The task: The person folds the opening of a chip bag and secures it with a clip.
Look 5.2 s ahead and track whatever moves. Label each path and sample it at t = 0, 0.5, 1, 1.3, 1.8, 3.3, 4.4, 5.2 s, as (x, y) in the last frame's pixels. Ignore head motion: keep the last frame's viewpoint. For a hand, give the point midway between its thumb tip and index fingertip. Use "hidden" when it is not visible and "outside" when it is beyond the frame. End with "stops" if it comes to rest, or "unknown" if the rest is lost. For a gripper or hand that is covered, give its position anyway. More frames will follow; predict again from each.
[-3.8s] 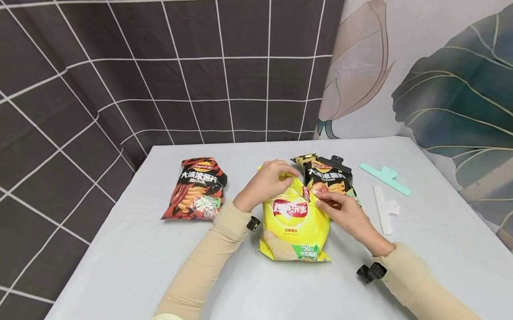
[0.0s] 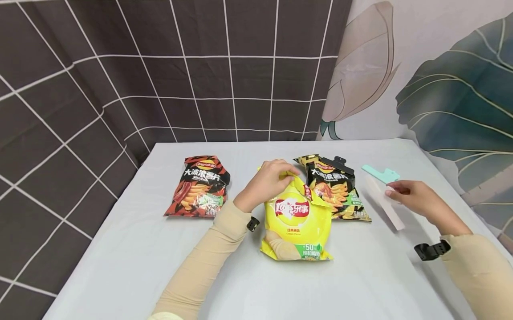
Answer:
white bag clip: (385, 201) (369, 190) (356, 188) (347, 186) (331, 185) (316, 190) (315, 194) (315, 195)
right hand: (392, 189) (376, 178) (361, 175) (352, 173) (337, 174) (321, 178) (319, 183) (317, 184)

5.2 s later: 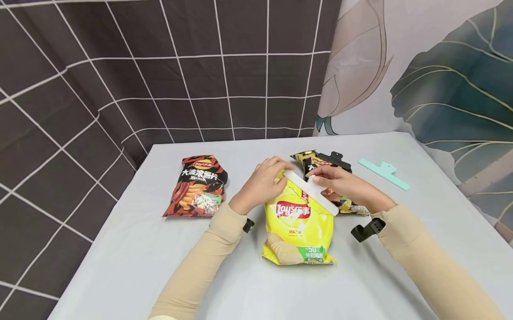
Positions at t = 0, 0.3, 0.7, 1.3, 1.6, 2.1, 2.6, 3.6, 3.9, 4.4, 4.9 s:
yellow Lay's chip bag: (298, 219) (298, 218) (298, 217) (297, 217) (296, 218) (293, 221) (288, 211) (268, 183) (265, 183) (262, 184) (261, 186)
white bag clip: (312, 191) (312, 190) (312, 190) (310, 190) (310, 190) (310, 194) (303, 185) (279, 158) (276, 158) (272, 161) (272, 165)
left hand: (294, 174) (289, 172) (275, 167) (282, 181) (281, 182) (280, 183) (279, 181) (251, 158) (249, 160) (247, 163) (250, 168)
right hand: (313, 180) (314, 178) (316, 178) (315, 180) (321, 191) (325, 200) (316, 194) (294, 166) (290, 166) (286, 169) (286, 171)

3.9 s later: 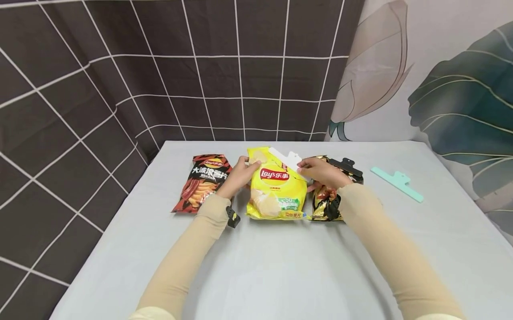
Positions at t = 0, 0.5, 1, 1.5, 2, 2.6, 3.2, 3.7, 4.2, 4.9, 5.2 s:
white bag clip: (289, 161) (285, 164) (284, 167) (282, 171) (286, 173) stops
left hand: (259, 161) (257, 164) (260, 169) (255, 167) (248, 160) (211, 154) (186, 163) (190, 168) (193, 168) (189, 163) (189, 158)
right hand: (301, 170) (296, 172) (296, 175) (293, 176) (285, 171) (255, 154) (237, 169) (232, 181) (232, 182) (228, 181) (230, 177)

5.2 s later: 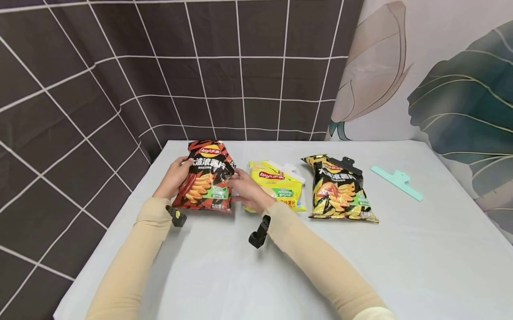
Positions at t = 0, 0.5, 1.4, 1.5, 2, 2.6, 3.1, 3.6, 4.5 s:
red and black chip bag: (206, 176) (214, 169) (265, 181) (270, 183) (287, 201) (288, 206) stops
left hand: (191, 157) (198, 148) (243, 160) (248, 164) (264, 184) (267, 193) (266, 181) (269, 164) (285, 156)
right hand: (232, 175) (244, 165) (299, 173) (304, 177) (318, 196) (318, 200) (317, 200) (319, 199) (321, 196)

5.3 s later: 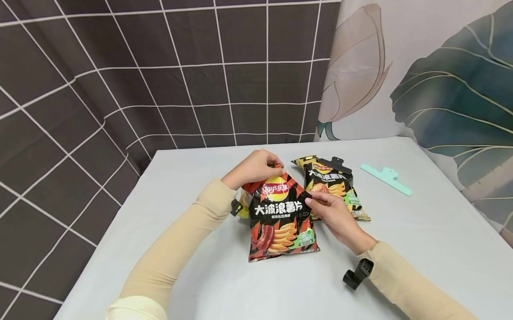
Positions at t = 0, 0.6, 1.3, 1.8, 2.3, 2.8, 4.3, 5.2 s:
left hand: (289, 172) (288, 172) (287, 172) (285, 174) (283, 177) (282, 178) (285, 181) (285, 181)
right hand: (309, 199) (310, 198) (308, 197) (308, 199) (309, 202) (309, 205) (312, 202) (362, 166)

